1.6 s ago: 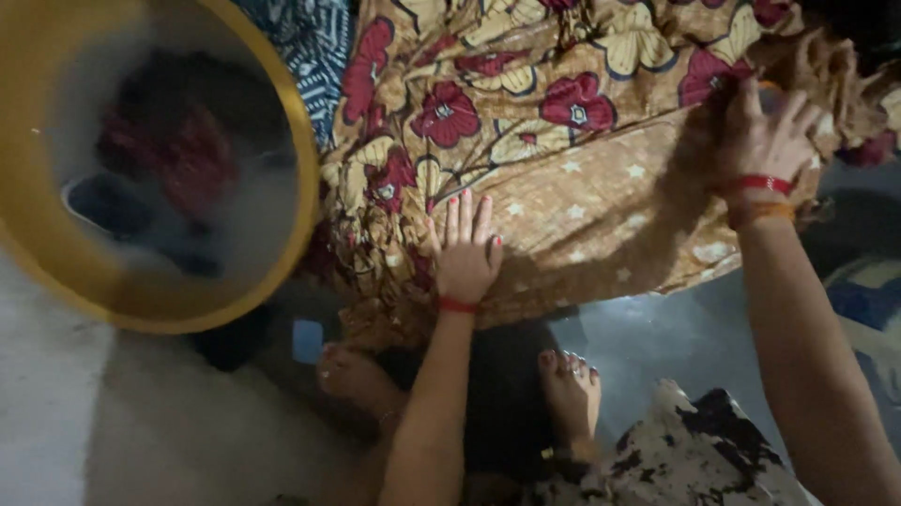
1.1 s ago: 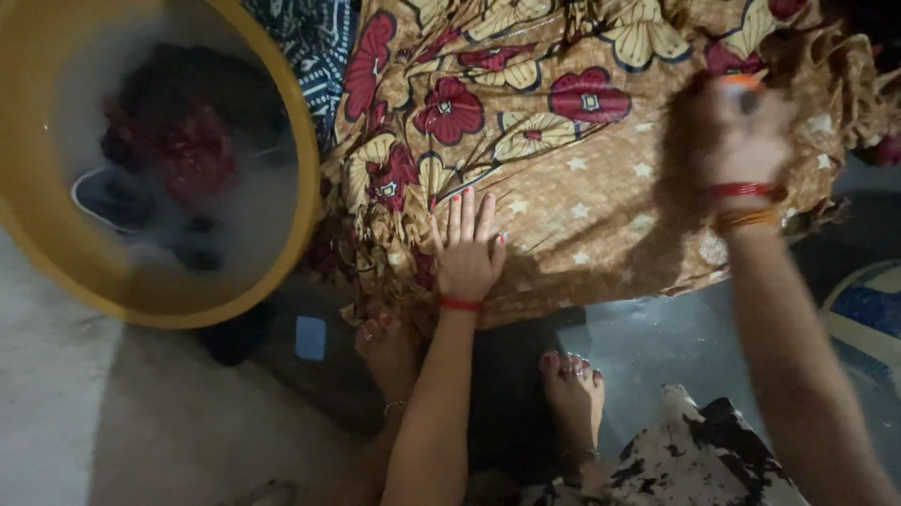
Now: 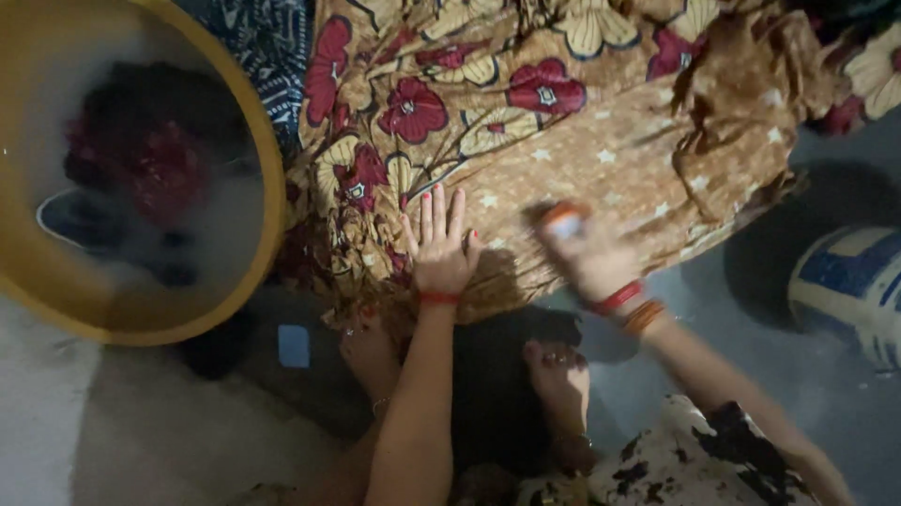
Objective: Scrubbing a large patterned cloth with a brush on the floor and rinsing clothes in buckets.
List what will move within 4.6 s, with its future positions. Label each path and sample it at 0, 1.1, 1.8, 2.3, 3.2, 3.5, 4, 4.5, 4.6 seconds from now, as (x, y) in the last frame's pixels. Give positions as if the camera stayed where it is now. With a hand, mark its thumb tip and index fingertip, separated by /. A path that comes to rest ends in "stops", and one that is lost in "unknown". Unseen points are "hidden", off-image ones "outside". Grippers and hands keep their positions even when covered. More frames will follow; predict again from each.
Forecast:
tan floral patterned cloth: (532, 134) (541, 132) (544, 130) (565, 113) (552, 113) (561, 103) (573, 93) (574, 89) (572, 103)
orange scrub brush: (565, 229) (587, 240) (770, 145) (816, 221) (668, 160) (778, 147) (708, 108) (604, 178) (776, 63)
left hand: (474, 233)/(457, 191) (479, 236)/(465, 194) (520, 203)/(508, 172) (564, 260)/(570, 256) (620, 290)/(599, 280) (565, 178)/(553, 156) (548, 218)/(536, 218) (553, 272)/(538, 274) (553, 269)/(539, 267)
right hand: (571, 242)/(552, 229) (616, 252)/(608, 225) (751, 152)/(806, 107) (788, 229)/(821, 198) (659, 187)/(657, 155) (747, 154)/(784, 116) (697, 136)/(689, 114) (630, 203)/(611, 184) (741, 107)/(733, 70)

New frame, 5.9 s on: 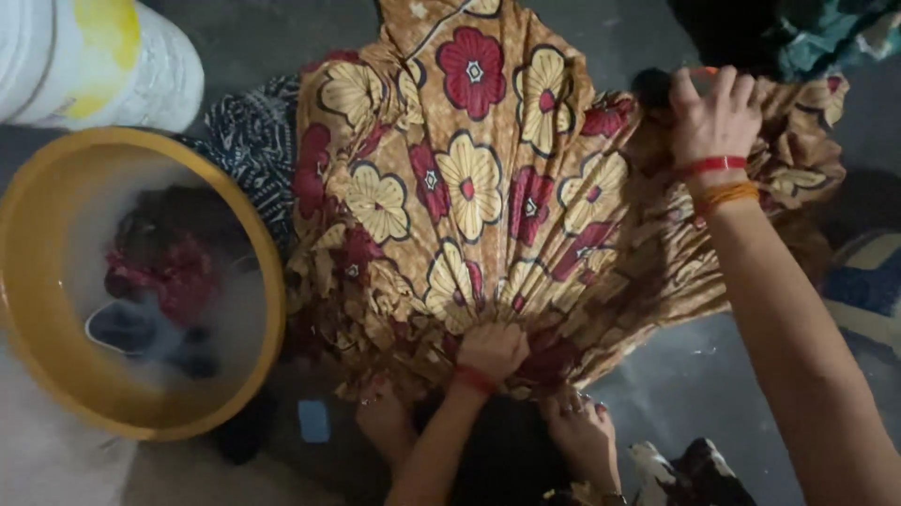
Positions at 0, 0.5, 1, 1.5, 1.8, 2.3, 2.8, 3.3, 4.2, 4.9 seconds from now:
tan floral patterned cloth: (514, 218) (517, 224) (517, 221) (537, 206) (542, 215) (543, 210) (517, 221) (517, 232) (557, 249) (547, 256)
orange scrub brush: (701, 87) (592, 119) (489, 198) (721, 104) (487, 235) (497, 262) (576, 125) (532, 110) (604, 120) (659, 126)
left hand: (524, 337)/(510, 345) (525, 340)/(512, 345) (598, 385)/(593, 359) (471, 235)/(449, 208) (509, 327)/(498, 332) (505, 320)/(492, 331) (489, 276)/(481, 272) (440, 266)/(439, 247) (528, 246)/(527, 227) (499, 295)/(497, 290)
right hand: (690, 120)/(677, 83) (588, 142)/(564, 125) (489, 218)/(480, 212) (701, 115)/(715, 100) (512, 233)/(485, 227) (509, 247)/(496, 243) (565, 148)/(570, 107) (532, 115)/(542, 61) (605, 141)/(616, 73) (659, 141)/(678, 83)

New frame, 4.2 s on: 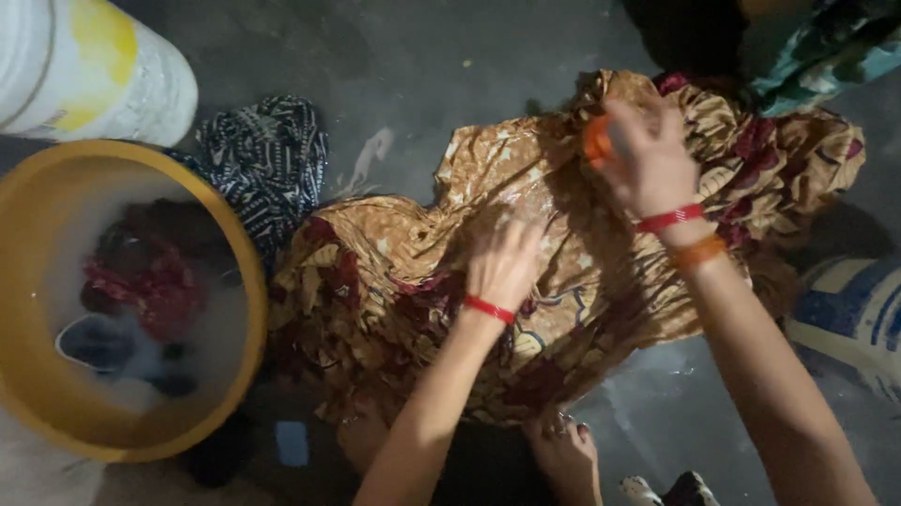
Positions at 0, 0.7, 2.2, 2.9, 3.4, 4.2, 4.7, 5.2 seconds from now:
tan floral patterned cloth: (556, 260) (544, 267) (525, 259) (516, 257) (517, 258) (520, 261) (523, 262) (520, 244)
orange scrub brush: (605, 142) (655, 151) (539, 190) (535, 193) (534, 191) (520, 196) (563, 137) (553, 128)
left hand: (528, 256)/(528, 238) (496, 303)/(493, 298) (473, 294)/(440, 259) (470, 294)/(438, 258) (471, 295)/(439, 260) (473, 294)/(442, 258) (470, 278)/(450, 240) (453, 279)/(449, 266)
right hand: (605, 162)/(620, 100) (654, 165)/(675, 114) (530, 201)/(520, 178) (527, 210)/(522, 174) (528, 210)/(521, 173) (506, 204)/(501, 192) (553, 155)/(549, 125) (550, 149)/(535, 131)

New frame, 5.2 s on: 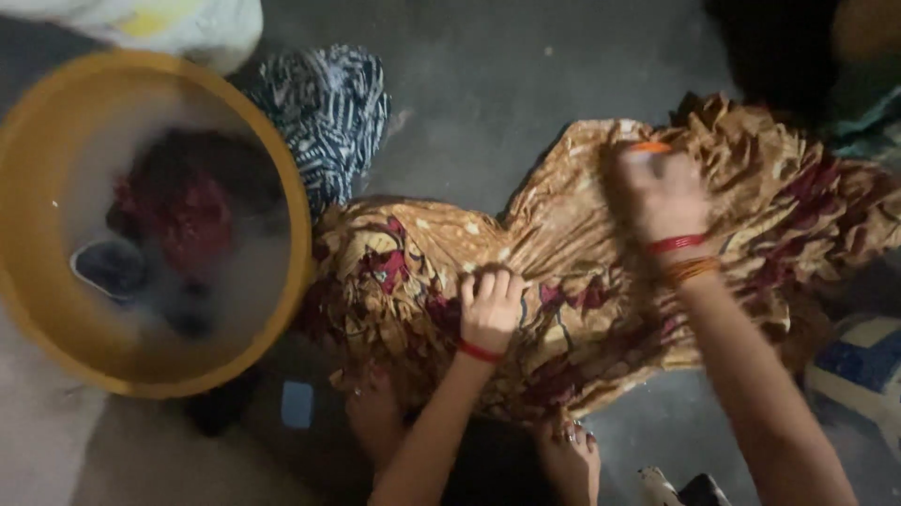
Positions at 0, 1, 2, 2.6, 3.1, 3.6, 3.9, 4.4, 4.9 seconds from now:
tan floral patterned cloth: (591, 267) (601, 269) (615, 263) (612, 238) (621, 243) (623, 255) (624, 251) stops
orange scrub brush: (646, 160) (618, 183) (684, 219) (710, 185) (564, 253) (708, 181) stops
left hand: (516, 289)/(515, 276) (443, 255)/(441, 249) (439, 147)/(431, 145) (529, 267)/(514, 217) (523, 314)/(511, 317) (544, 282)/(538, 246) (535, 293)/(529, 255) stops
right hand: (639, 180)/(627, 161) (609, 196)/(621, 151) (675, 230)/(667, 207) (695, 202)/(692, 185) (578, 264)/(562, 250) (694, 196)/(706, 169) (688, 196)/(707, 168) stops

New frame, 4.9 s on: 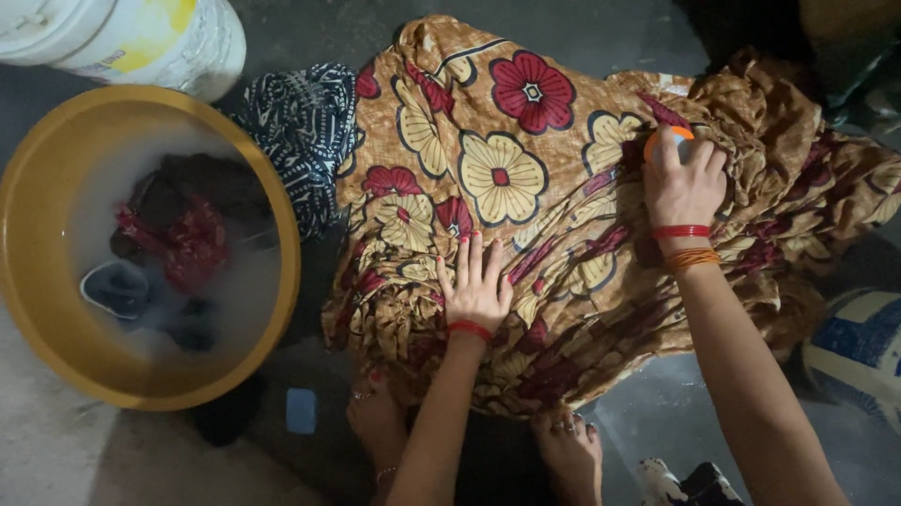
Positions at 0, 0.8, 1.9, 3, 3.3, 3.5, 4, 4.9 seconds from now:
tan floral patterned cloth: (577, 225) (573, 226) (570, 226) (558, 223) (558, 223) (558, 223) (569, 228) (566, 232)
orange scrub brush: (670, 148) (667, 148) (562, 186) (552, 246) (543, 250) (547, 249) (548, 250) (551, 258)
left hand: (505, 278)/(495, 239) (501, 279)/(492, 242) (501, 277)/(492, 241) (311, 187)/(312, 178) (227, 247)/(244, 236) (232, 222)/(253, 235) (482, 291)/(498, 245) (468, 302)/(469, 261)
right hand: (651, 162)/(668, 131) (646, 167)/(665, 131) (567, 190)/(561, 178) (541, 264)/(547, 230) (534, 267)/(539, 233) (537, 265)/(541, 229) (536, 266)/(542, 229) (540, 280)/(536, 249)

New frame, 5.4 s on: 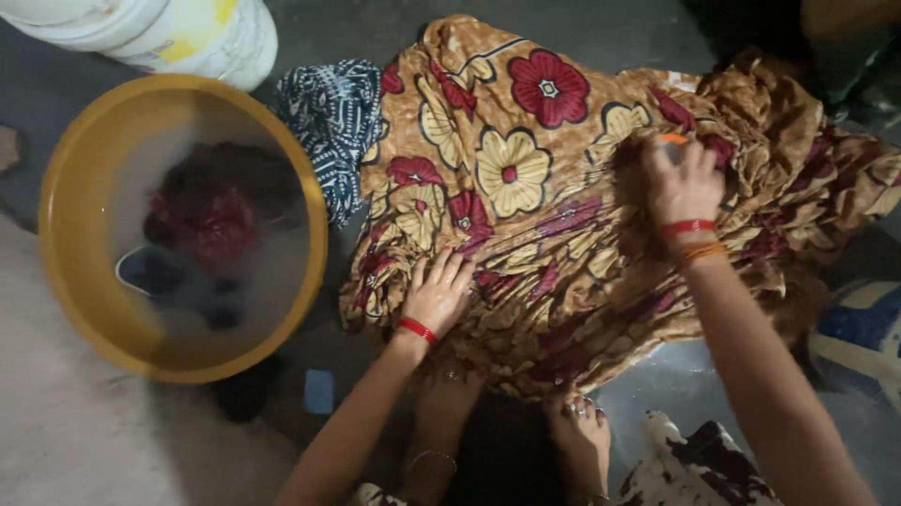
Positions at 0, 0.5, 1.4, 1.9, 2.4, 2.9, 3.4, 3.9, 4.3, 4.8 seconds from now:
tan floral patterned cloth: (591, 218) (587, 211) (583, 233) (580, 220) (582, 216) (574, 207) (594, 206) (610, 211) (618, 210) (608, 215)
orange scrub brush: (672, 152) (597, 170) (617, 187) (690, 159) (547, 194) (481, 246) (580, 146) (665, 136) (557, 176) (479, 248)
left hand: (467, 291)/(469, 260) (466, 293)/(464, 272) (453, 301)/(448, 285) (453, 305)/(447, 287) (451, 303)/(445, 287) (448, 301)/(444, 278) (452, 295)/(444, 271) (432, 299)/(420, 279) (437, 286)/(422, 280) (432, 284)/(417, 276)
right hand: (656, 170)/(642, 143) (594, 190)/(596, 188) (612, 219)/(609, 194) (662, 185)/(653, 159) (541, 205)/(551, 204) (496, 252)/(479, 244) (594, 164)/(586, 149) (646, 153)/(635, 127) (565, 198)/(539, 185) (512, 238)/(493, 229)

